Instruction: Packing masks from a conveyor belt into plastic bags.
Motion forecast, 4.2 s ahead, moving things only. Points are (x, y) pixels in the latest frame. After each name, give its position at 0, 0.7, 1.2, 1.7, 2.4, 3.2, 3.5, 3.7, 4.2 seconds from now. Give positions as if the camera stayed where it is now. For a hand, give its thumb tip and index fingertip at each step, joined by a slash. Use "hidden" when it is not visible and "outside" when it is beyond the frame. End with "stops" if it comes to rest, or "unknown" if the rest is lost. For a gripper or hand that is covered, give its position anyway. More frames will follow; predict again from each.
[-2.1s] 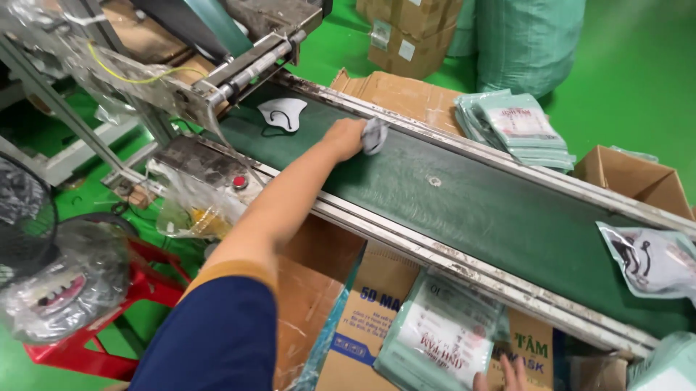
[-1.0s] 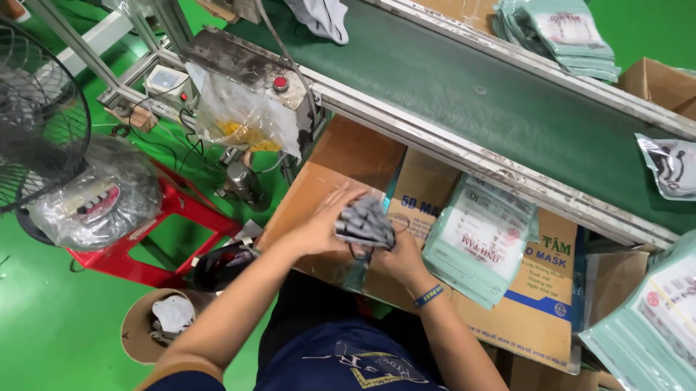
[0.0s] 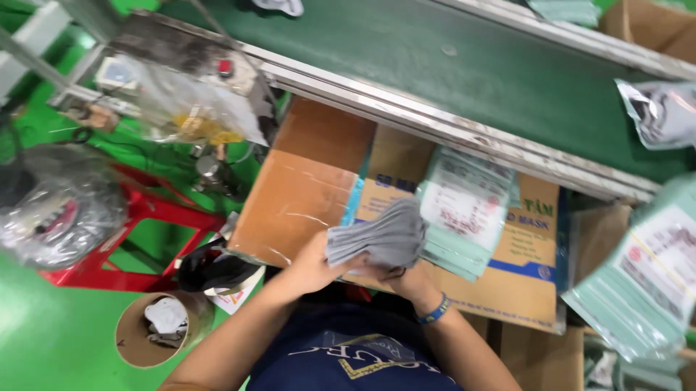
stack of grey masks: (378, 239) (431, 324) (422, 259) (430, 229) (428, 316) (423, 310) (630, 119) (693, 116) (693, 116)
mint-green plastic mask bag: (464, 212) (468, 214) (463, 241) (440, 234) (428, 301) (426, 297) (685, 94) (664, 120) (664, 120)
left hand: (363, 270)/(369, 228) (407, 314)/(414, 302) (406, 259)/(422, 244) (403, 246)/(408, 239) (418, 285)/(415, 247) (394, 287)/(373, 281) (376, 229)/(376, 228) (398, 266)/(394, 226) (430, 249)/(437, 209)
right hand: (375, 264)/(374, 244) (459, 252)/(459, 239) (470, 250)/(455, 239) (398, 274)/(405, 235) (444, 282)/(440, 280) (464, 278)/(460, 273) outside (526, 205)/(527, 200) (498, 255)/(494, 241)

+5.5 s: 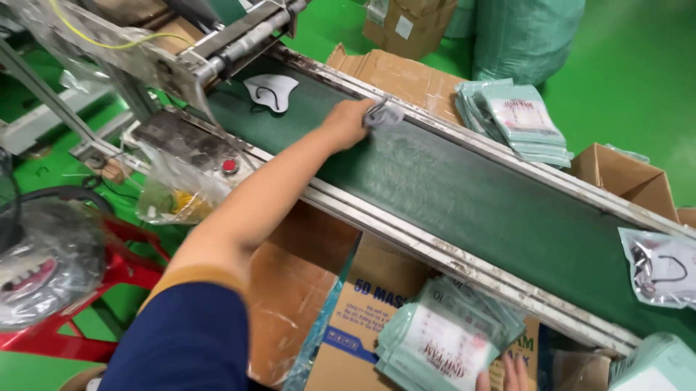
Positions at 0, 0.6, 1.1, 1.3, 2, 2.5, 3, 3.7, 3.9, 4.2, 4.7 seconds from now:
stack of grey masks: (382, 115) (296, 330) (291, 323) (298, 343) (312, 387) outside (384, 372) outside outside outside outside
mint-green plastic mask bag: (444, 342) (444, 342) (444, 342) (444, 342) (444, 342) (450, 331) (433, 363) outside outside outside outside
left hand: (367, 126)/(374, 111) (327, 315)/(331, 243) (316, 327)/(314, 273) (323, 332)/(320, 287) (307, 363)/(328, 342) outside (366, 364)/(380, 351) outside outside outside/(382, 368) (364, 390)/(369, 377)
right hand: (483, 361)/(503, 345) (357, 303)/(371, 273) (337, 315)/(340, 292) (321, 333)/(332, 312) (406, 366)/(407, 349) (437, 380)/(440, 356) (439, 364)/(427, 349) outside/(378, 370) outside outside/(403, 390) (432, 390)/(431, 383)

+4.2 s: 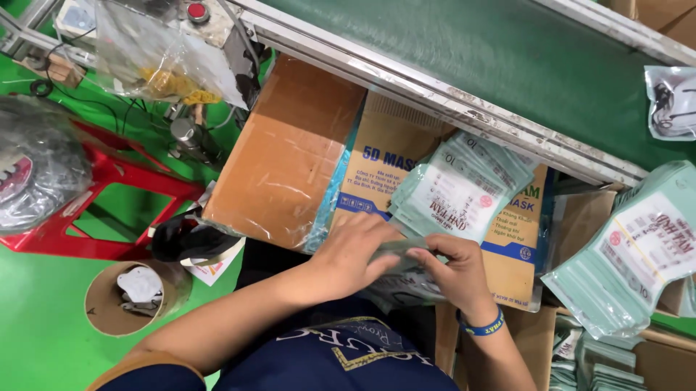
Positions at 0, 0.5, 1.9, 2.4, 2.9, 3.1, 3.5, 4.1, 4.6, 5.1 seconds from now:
stack of grey masks: (402, 288) (411, 279) outside stops
stack of grey masks: outside outside outside outside outside outside (362, 160) (317, 203) (320, 213) (361, 199)
mint-green plastic mask bag: (405, 275) (412, 269) outside stops
left hand: (395, 261)/(399, 230) (384, 250)/(387, 239) (362, 181)/(362, 163) (309, 16)/outside outside outside (346, 178)/(322, 106) (317, 203)/(319, 167) (326, 225)/(322, 177) (324, 255)/(324, 172)
right hand: (413, 253)/(417, 251) (446, 246)/(445, 240) unknown

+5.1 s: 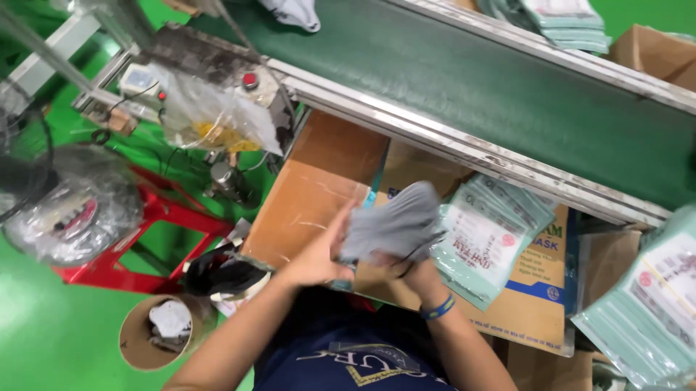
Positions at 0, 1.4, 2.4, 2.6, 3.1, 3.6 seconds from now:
stack of grey masks: (391, 226) (426, 268) (430, 300) (425, 302) (437, 308) (439, 287)
mint-green plastic mask bag: (481, 241) (470, 255) (429, 298) (423, 297) (432, 305) (412, 282)
left hand: (356, 279)/(356, 204) (400, 273)/(409, 261) (410, 303)/(409, 284) (418, 282)/(417, 238) (414, 287)/(408, 275) (385, 268)/(396, 254)
right hand: (376, 253)/(381, 228) (473, 263)/(458, 250) (435, 300)/(431, 289) (438, 285)/(433, 274) (457, 291)/(453, 284) (432, 308)/(427, 293)

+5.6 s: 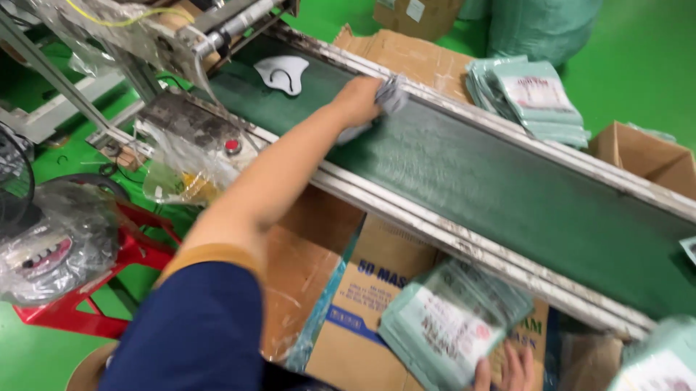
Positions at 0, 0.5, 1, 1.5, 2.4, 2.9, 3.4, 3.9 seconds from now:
stack of grey masks: (381, 103) (378, 289) (310, 304) (323, 308) outside outside (379, 347) outside
mint-green plastic mask bag: (448, 326) (448, 326) (448, 326) (448, 326) (448, 326) (449, 317) (459, 356) outside
left hand: (381, 102)/(381, 92) (363, 283)/(359, 216) (318, 309)/(329, 264) (333, 309)/(336, 273) outside/(396, 362) outside/(387, 382) (369, 339)/(393, 323) outside
right hand: (482, 355)/(504, 340) (392, 308)/(406, 285) (330, 329)/(347, 277) (341, 316)/(345, 294) (424, 369)/(429, 350) (438, 345)/(437, 325) (425, 347)/(424, 330) outside/(374, 362)

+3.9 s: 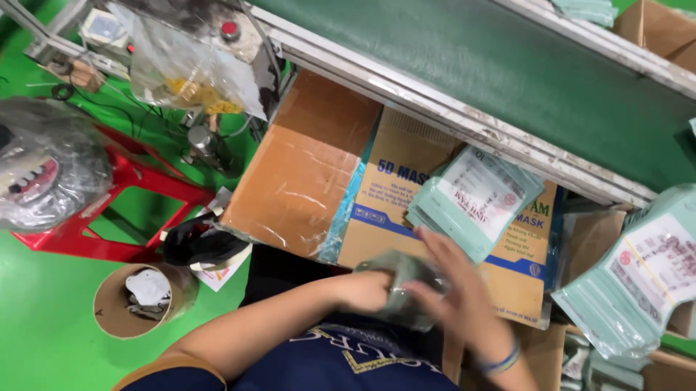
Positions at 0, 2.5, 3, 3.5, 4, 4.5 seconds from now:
stack of grey masks: (411, 291) (600, 159) stops
stack of grey masks: outside outside outside outside (411, 157) (341, 210)
mint-green plastic mask bag: (402, 288) (605, 164) stops
left hand: (406, 289)/(416, 283) (394, 220)/(391, 216) (357, 49)/outside outside (369, 173)/(358, 64) (336, 212)/(343, 176)

